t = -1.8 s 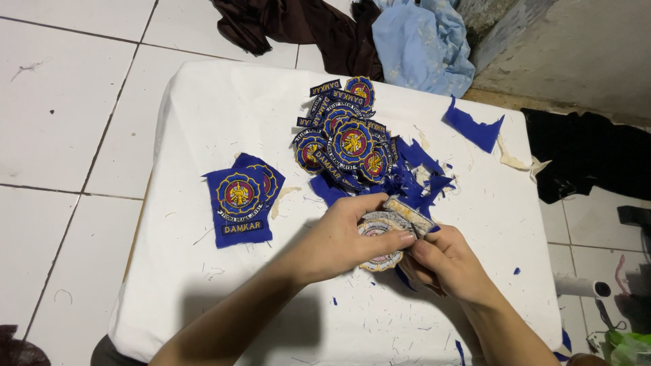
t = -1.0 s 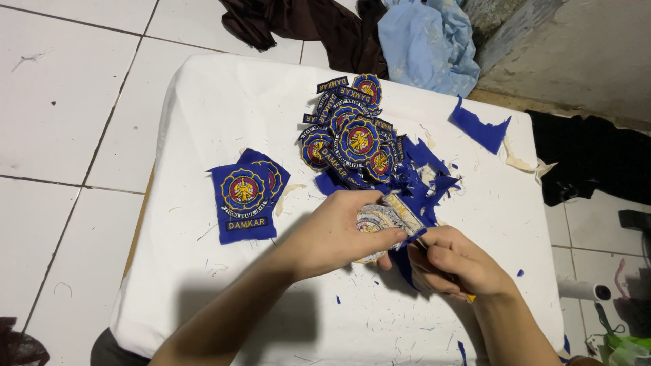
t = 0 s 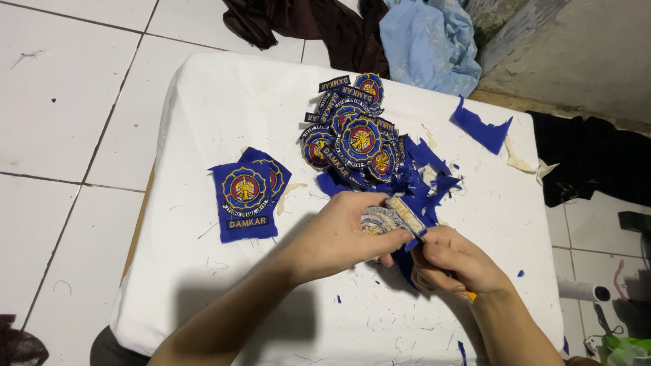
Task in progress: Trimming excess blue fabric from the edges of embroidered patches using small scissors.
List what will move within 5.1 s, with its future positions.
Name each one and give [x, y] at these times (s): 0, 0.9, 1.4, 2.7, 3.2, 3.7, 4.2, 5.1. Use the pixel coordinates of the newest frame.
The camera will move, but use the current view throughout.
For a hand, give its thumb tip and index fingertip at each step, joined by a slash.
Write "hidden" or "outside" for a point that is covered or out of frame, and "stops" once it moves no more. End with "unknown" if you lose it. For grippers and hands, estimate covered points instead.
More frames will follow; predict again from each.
embroidered DAMKAR patch: [388, 225] [390, 227] [388, 226] [383, 210] [390, 237] [384, 242] [385, 248] [380, 235]
small yellow-handled thread snips: [448, 267] [443, 271] [444, 270] [437, 231] [445, 228] [431, 237] [424, 238] [427, 233]
left hand: [408, 233]/[406, 235] [409, 243]/[410, 239] [409, 240]/[407, 238] [393, 211]/[394, 203] [393, 230]/[397, 213] [395, 209]/[404, 208] [404, 224]/[410, 228] [396, 215]/[404, 208]
right hand: [424, 246]/[395, 270] [423, 252]/[399, 273] [424, 249]/[416, 278] [408, 228]/[406, 220] [423, 217]/[415, 217] [412, 238]/[411, 228] [407, 241]/[412, 243] [408, 233]/[408, 228]

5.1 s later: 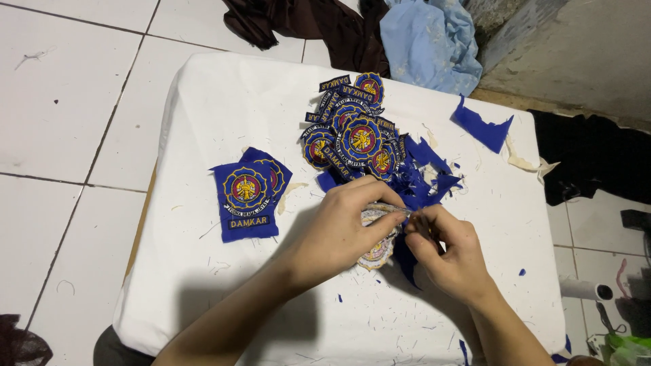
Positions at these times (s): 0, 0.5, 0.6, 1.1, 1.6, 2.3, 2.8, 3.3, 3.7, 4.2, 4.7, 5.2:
embroidered DAMKAR patch: [380, 234] [379, 221] [380, 222] [383, 222] [383, 223] [378, 228] [390, 224] [399, 231] [418, 217] [407, 206] [392, 203] [391, 210]
small yellow-handled thread snips: [427, 232] [420, 238] [421, 238] [419, 239] [418, 240] [428, 239] [432, 230] [458, 223] [446, 228] [467, 219] [430, 217] [440, 216]
left hand: [397, 214]/[405, 207] [390, 222]/[397, 214] [390, 222]/[397, 216] [390, 224]/[395, 218] [390, 225]/[395, 219] [395, 225]/[400, 221] [396, 216]/[400, 204] [403, 223]/[408, 217] [413, 226]/[424, 224] [405, 203]/[410, 185] [392, 196]/[396, 184] [390, 201]/[394, 189]
right hand: [409, 232]/[408, 226] [402, 243]/[409, 248] [402, 244]/[409, 249] [402, 244]/[409, 251] [402, 246]/[411, 253] [410, 237]/[418, 250] [404, 236]/[409, 228] [432, 215]/[424, 217] [430, 221]/[421, 250] [437, 212]/[446, 208] [409, 220]/[419, 208] [414, 221]/[422, 197]

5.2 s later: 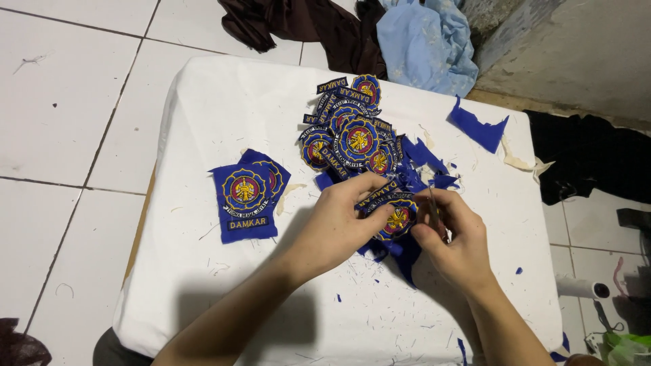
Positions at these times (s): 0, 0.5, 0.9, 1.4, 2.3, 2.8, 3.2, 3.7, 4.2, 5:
embroidered DAMKAR patch: [388, 210] [383, 213] [379, 223] [378, 228] [378, 226] [378, 225] [377, 226] [378, 224] [389, 240] [413, 205]
small yellow-handled thread snips: [436, 217] [431, 218] [425, 213] [422, 217] [421, 216] [420, 218] [415, 220] [415, 219] [462, 217] [470, 221]
left hand: [386, 202]/[390, 190] [388, 198]/[396, 192] [391, 197]/[394, 194] [392, 204]/[397, 201] [389, 199]/[394, 199] [389, 202]/[395, 203] [389, 206]/[396, 211] [389, 201]/[395, 209] [392, 212]/[404, 219] [394, 206]/[390, 215]
right hand: [410, 222]/[419, 197] [408, 218]/[416, 205] [410, 213]/[419, 202] [407, 216]/[412, 206] [408, 218]/[415, 209] [407, 218]/[409, 210] [403, 223]/[408, 212] [405, 222]/[406, 211] [434, 203]/[428, 209] [436, 210]/[437, 209]

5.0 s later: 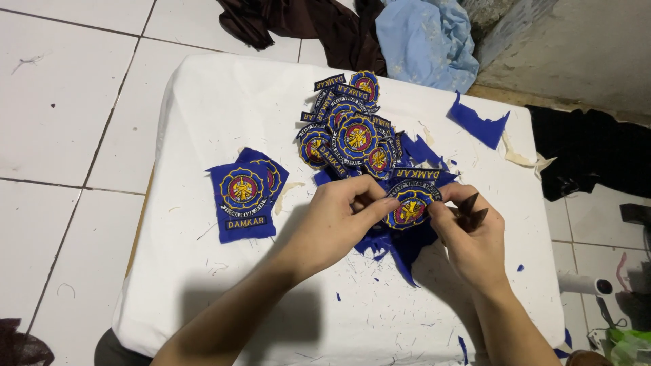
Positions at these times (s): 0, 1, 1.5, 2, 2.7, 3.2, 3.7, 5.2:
embroidered DAMKAR patch: [411, 200] [429, 184] [409, 168] [417, 189] [410, 220] [387, 211] [383, 218] [382, 220]
small yellow-handled thread snips: [469, 217] [477, 213] [447, 216] [436, 218] [451, 219] [446, 235] [423, 230] [421, 227]
left hand: [391, 202]/[387, 211] [374, 180]/[374, 195] [370, 174]/[377, 190] [385, 193]/[386, 206] [399, 214]/[396, 198] [398, 204]/[406, 196] [403, 213]/[409, 211] [401, 210]/[406, 212]
right hand: [435, 206]/[436, 204] [451, 197]/[446, 193] [428, 206]/[441, 198] [416, 216]/[431, 205] [427, 216]/[425, 221] [421, 229]/[428, 215] [402, 232]/[416, 239] [407, 230]/[425, 247]

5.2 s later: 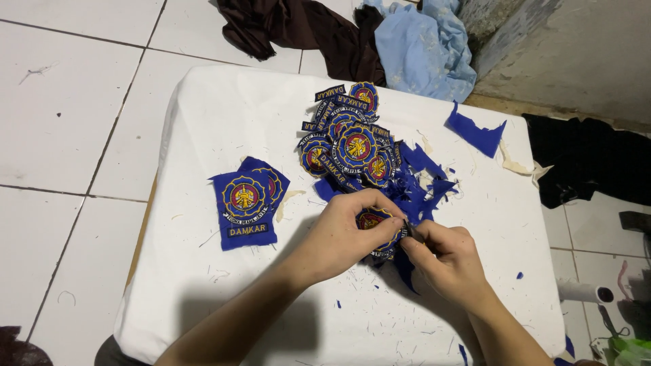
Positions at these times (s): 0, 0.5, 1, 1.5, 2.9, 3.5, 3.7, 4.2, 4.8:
embroidered DAMKAR patch: [380, 230] [378, 229] [383, 229] [383, 206] [384, 207] [387, 216] stops
small yellow-handled thread snips: [419, 237] [418, 238] [427, 232] [443, 226] [423, 236] [445, 263] stops
left hand: [399, 220]/[404, 222] [399, 222]/[403, 223] [398, 219]/[404, 212] [393, 205]/[386, 188] [400, 205]/[391, 198] stops
right hand: [405, 240]/[423, 257] [404, 242]/[421, 254] [421, 232]/[420, 249] [422, 225]/[418, 226] [405, 241]/[405, 247] [424, 242]/[440, 271] [423, 240]/[440, 269] [426, 245]/[435, 274] [426, 253]/[432, 277]

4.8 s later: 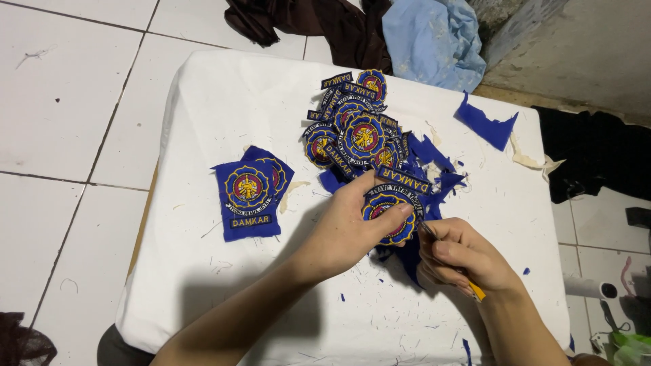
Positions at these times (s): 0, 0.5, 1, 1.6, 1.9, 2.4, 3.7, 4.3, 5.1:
embroidered DAMKAR patch: [393, 208] [384, 193] [386, 199] [385, 199] [385, 201] [388, 209] [387, 212] [387, 213] [399, 214]
small yellow-handled thread snips: [450, 259] [435, 230] [419, 220] [417, 220] [418, 222] [416, 229] [412, 234] [411, 235] [461, 219]
left hand: [404, 197]/[397, 191] [397, 197]/[388, 192] [397, 196]/[394, 185] [397, 198]/[392, 185] [397, 201]/[391, 192] [401, 208]/[399, 203] [399, 216]/[395, 213] [401, 217]/[400, 213] [407, 208]/[410, 205]
right hand: [431, 246]/[436, 270] [406, 233]/[415, 213] [412, 221]/[414, 204] [409, 223]/[413, 208] [407, 222]/[412, 208] [410, 223]/[413, 222] [411, 224]/[413, 226] [411, 222]/[407, 224] [425, 214]/[419, 212]

